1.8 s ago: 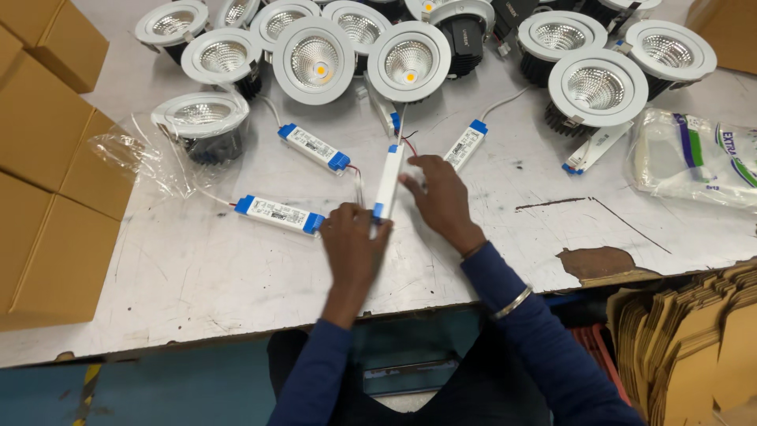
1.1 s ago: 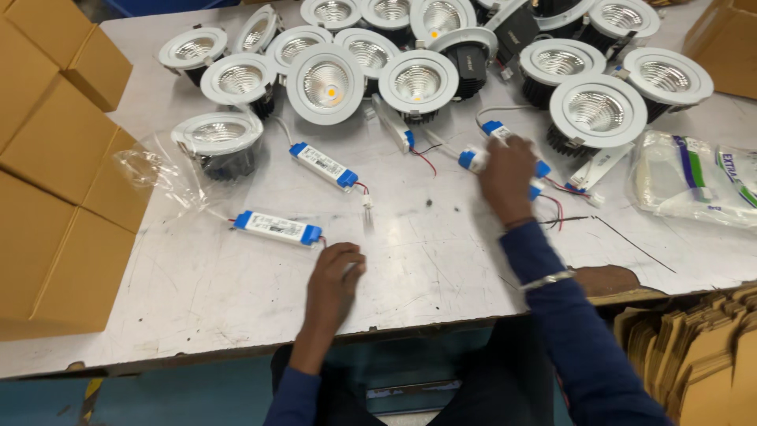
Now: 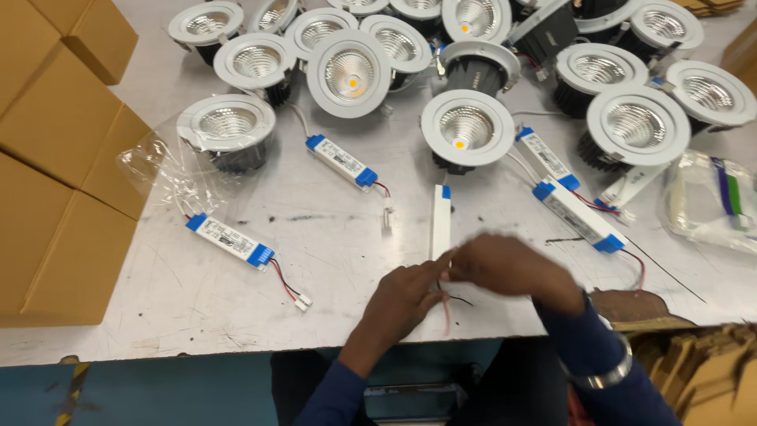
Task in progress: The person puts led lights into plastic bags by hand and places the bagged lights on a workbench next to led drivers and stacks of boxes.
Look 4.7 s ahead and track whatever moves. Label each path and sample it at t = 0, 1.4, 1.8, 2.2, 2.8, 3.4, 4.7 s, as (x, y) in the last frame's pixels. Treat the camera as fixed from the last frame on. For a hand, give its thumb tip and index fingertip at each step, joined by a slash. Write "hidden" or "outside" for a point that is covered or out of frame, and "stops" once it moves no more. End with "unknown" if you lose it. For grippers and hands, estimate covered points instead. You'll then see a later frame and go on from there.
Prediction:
white LED driver with blue ends: (441, 225) (429, 202) (427, 206) (420, 207) (420, 206) (424, 207) (431, 209)
left hand: (448, 296)/(456, 257) (445, 227)/(445, 222) (447, 233)/(445, 228) (445, 239)/(443, 237) (454, 251)/(453, 246) (371, 232)/(370, 215) (431, 246)/(426, 236)
right hand: (457, 277)/(465, 277) (480, 245)/(479, 240) (469, 245)/(464, 232) (467, 252)/(466, 233) (467, 249)/(465, 235) (472, 242)/(468, 230) (467, 245)/(461, 233)

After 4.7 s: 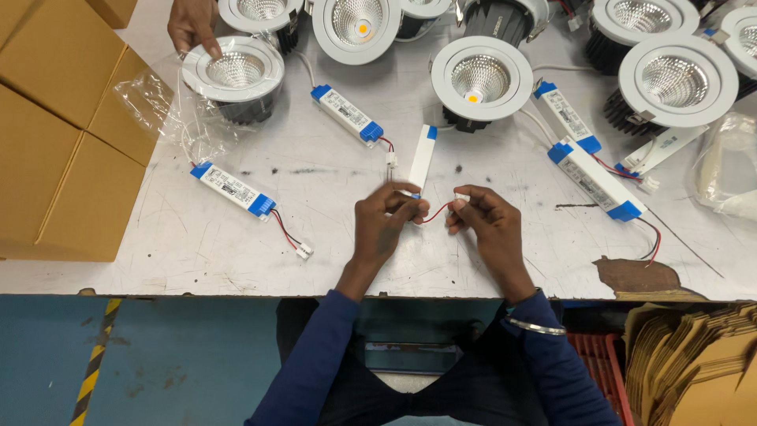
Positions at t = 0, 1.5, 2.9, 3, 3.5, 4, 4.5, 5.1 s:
white round LED downlight: (356, 24) (356, 24) (330, 166) (324, 172) (308, 242) (362, 234) (389, 211) (395, 204)
white round LED downlight: (481, 82) (481, 82) (449, 125) (456, 132) (499, 138) (549, 115) (541, 79) (557, 68)
white LED driver with blue ends: (595, 180) (595, 180) (529, 171) (512, 178) (486, 204) (476, 230) (502, 226) (502, 226)
white LED driver with blue ends: (421, 161) (406, 157) (252, 210) (252, 210) (349, 188) (388, 161) (416, 136) (416, 136)
printed packet of plastic bags: (725, 168) (725, 168) (725, 168) (725, 168) (725, 168) (725, 168) (725, 168) outside
left hand: (422, 201)/(418, 191) (403, 215)/(399, 210) (334, 196)/(303, 190) (320, 200)/(294, 194) (304, 264)/(275, 247) (354, 264)/(332, 243) (385, 248)/(362, 216) (393, 246)/(329, 181)
right hand: (459, 203)/(455, 191) (490, 154)/(500, 124) (455, 119)/(474, 119) (466, 133)/(481, 130) (498, 162)/(522, 144) (529, 143)/(557, 139) (521, 115)/(543, 99) (715, 163)/(720, 174)

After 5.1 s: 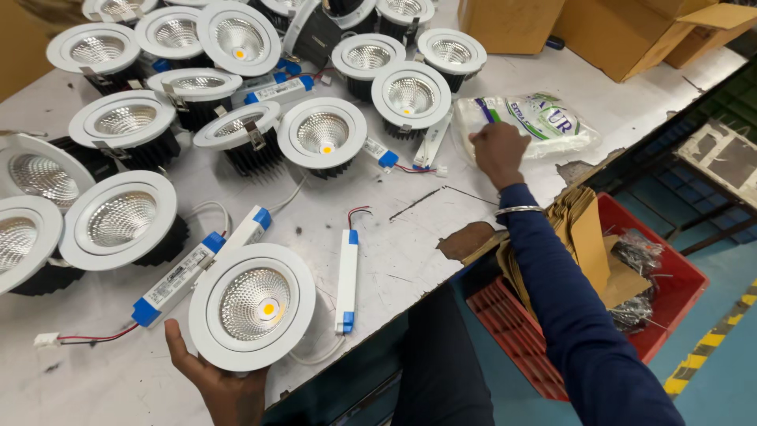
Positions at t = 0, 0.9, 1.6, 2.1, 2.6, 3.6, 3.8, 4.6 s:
clear plastic bag: hidden (456, 183) (351, 215) (292, 298) (218, 338) (136, 340) (127, 338) (188, 278)
printed packet of plastic bags: (529, 125) (519, 135) (521, 125) (431, 181) stops
left hand: (276, 342)/(171, 326) (462, 213)/(436, 204) (287, 243)/(315, 250) outside/(160, 375) (206, 424)/(211, 387) outside outside (215, 341)/(195, 332)
right hand: (472, 136)/(480, 141) (449, 217)/(457, 213) (465, 152)/(472, 131) (354, 255)/(296, 218) (238, 361)/(188, 383) (268, 320)/(223, 337) (304, 275)/(250, 273) (234, 252)/(242, 235)

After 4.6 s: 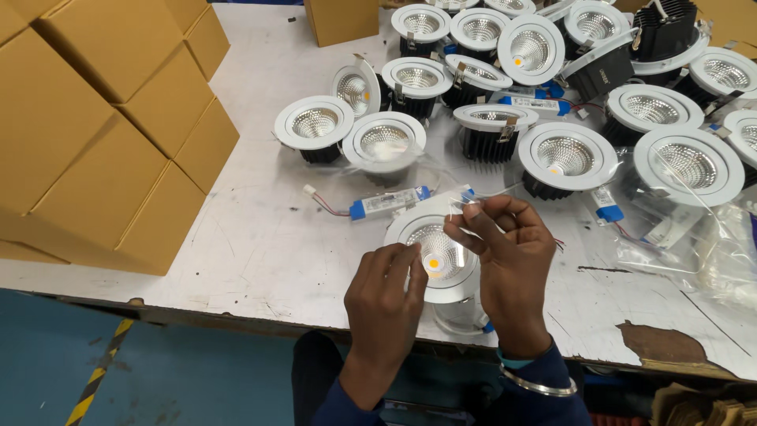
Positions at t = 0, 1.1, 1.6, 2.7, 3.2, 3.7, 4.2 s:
white round LED downlight: (435, 251) (435, 251) (435, 251) (435, 251) (435, 251) (464, 278) (446, 293)
clear plastic bag: (432, 207) (415, 248) (404, 224) (446, 238) (345, 208) (338, 177) (401, 193)
left hand: (418, 261)/(414, 244) (372, 228)/(353, 203) (365, 223)/(373, 217) (500, 374)/(506, 350) (289, 207)/(288, 189) (368, 192)/(361, 181) (452, 259)/(461, 237)
right hand: (473, 209)/(482, 201) (470, 223)/(481, 208) (446, 222)/(454, 212) (415, 207)/(427, 160) (469, 259)/(470, 213) (486, 286)/(491, 255) (475, 290)/(499, 220)

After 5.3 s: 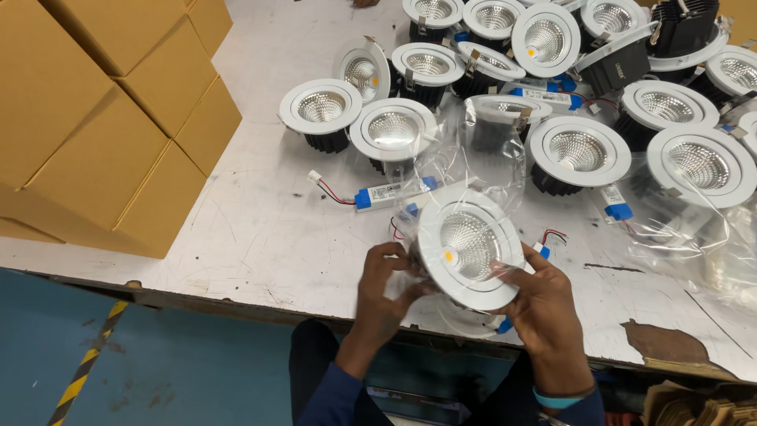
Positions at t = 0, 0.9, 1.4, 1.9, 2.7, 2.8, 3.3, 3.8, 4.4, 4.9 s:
white round LED downlight: (468, 248) (402, 239) (307, 250) (286, 232) (249, 165) (237, 144) (266, 81) stops
white round LED downlight: (393, 133) (393, 133) (393, 133) (393, 133) (393, 133) (390, 123) (446, 181) (450, 211) (461, 195) (461, 195)
white LED driver with blue ends: (524, 288) (524, 288) (524, 288) (524, 288) (357, 257) (345, 251) (304, 202) (286, 184) stops
white LED driver with blue ends: (447, 195) (447, 195) (447, 195) (447, 195) (447, 195) (447, 195) (474, 253) (534, 263) stops
white LED driver with blue ends: (395, 193) (395, 193) (395, 193) (395, 193) (395, 193) (395, 193) (411, 232) (439, 271) stops
clear plastic bag: (464, 201) (402, 234) (316, 252) (287, 240) (256, 174) (245, 150) (267, 91) (257, 91) stops
clear plastic bag: (677, 225) (677, 225) (677, 225) (677, 225) (677, 225) (677, 225) (677, 225) (677, 225) (704, 203) (641, 211)
left hand: (428, 289)/(404, 275) (427, 332)/(424, 317) (326, 285)/(295, 278) (268, 268)/(224, 254) (263, 203)/(236, 194) (256, 182)/(230, 171) (291, 132)/(249, 87) (455, 260)/(400, 176) (474, 250)/(456, 219) (582, 303)/(584, 243)
right hand: (507, 268)/(505, 243) (428, 270)/(434, 260) (375, 276)/(369, 262) (307, 295)/(330, 234) (336, 205)/(317, 151) (375, 163)/(375, 116) (466, 220)/(454, 183) (498, 279)/(524, 233) (741, 246)/(711, 239) outside/(739, 197)

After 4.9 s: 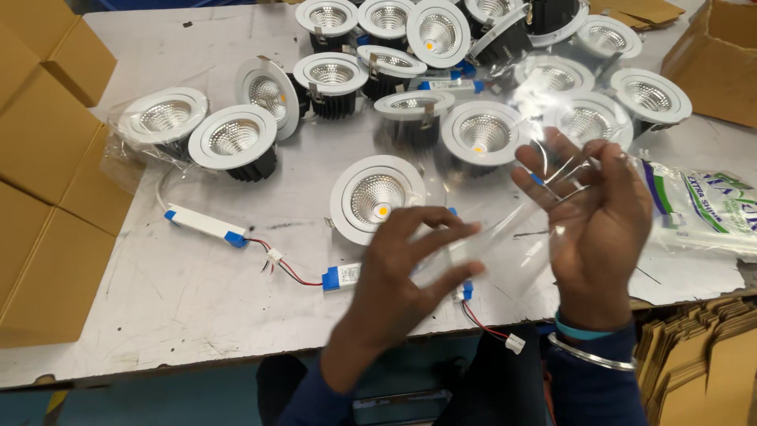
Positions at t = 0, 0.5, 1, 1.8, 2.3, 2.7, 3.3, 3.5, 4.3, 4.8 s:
clear plastic bag: (520, 178) (469, 180) (289, 233) (241, 271) (238, 277) (262, 266) (204, 275) (210, 262) (269, 281) (263, 290)
left hand: (485, 277)/(474, 221) (428, 268)/(418, 234) (350, 213)/(350, 200) (323, 221)/(315, 237) (340, 236)/(318, 247) (325, 236)/(325, 208) (312, 246)/(318, 225) (346, 265)/(346, 242) (373, 314)/(367, 301) (380, 316)/(368, 284)
right hand: (619, 148)/(590, 148) (548, 147)/(527, 140) (353, 236)/(338, 212) (385, 236)/(379, 236) (367, 239)/(365, 234) (374, 231)/(382, 219) (345, 241)/(335, 219) (324, 241)/(329, 198) (371, 218)/(356, 201) (347, 197)/(330, 158)

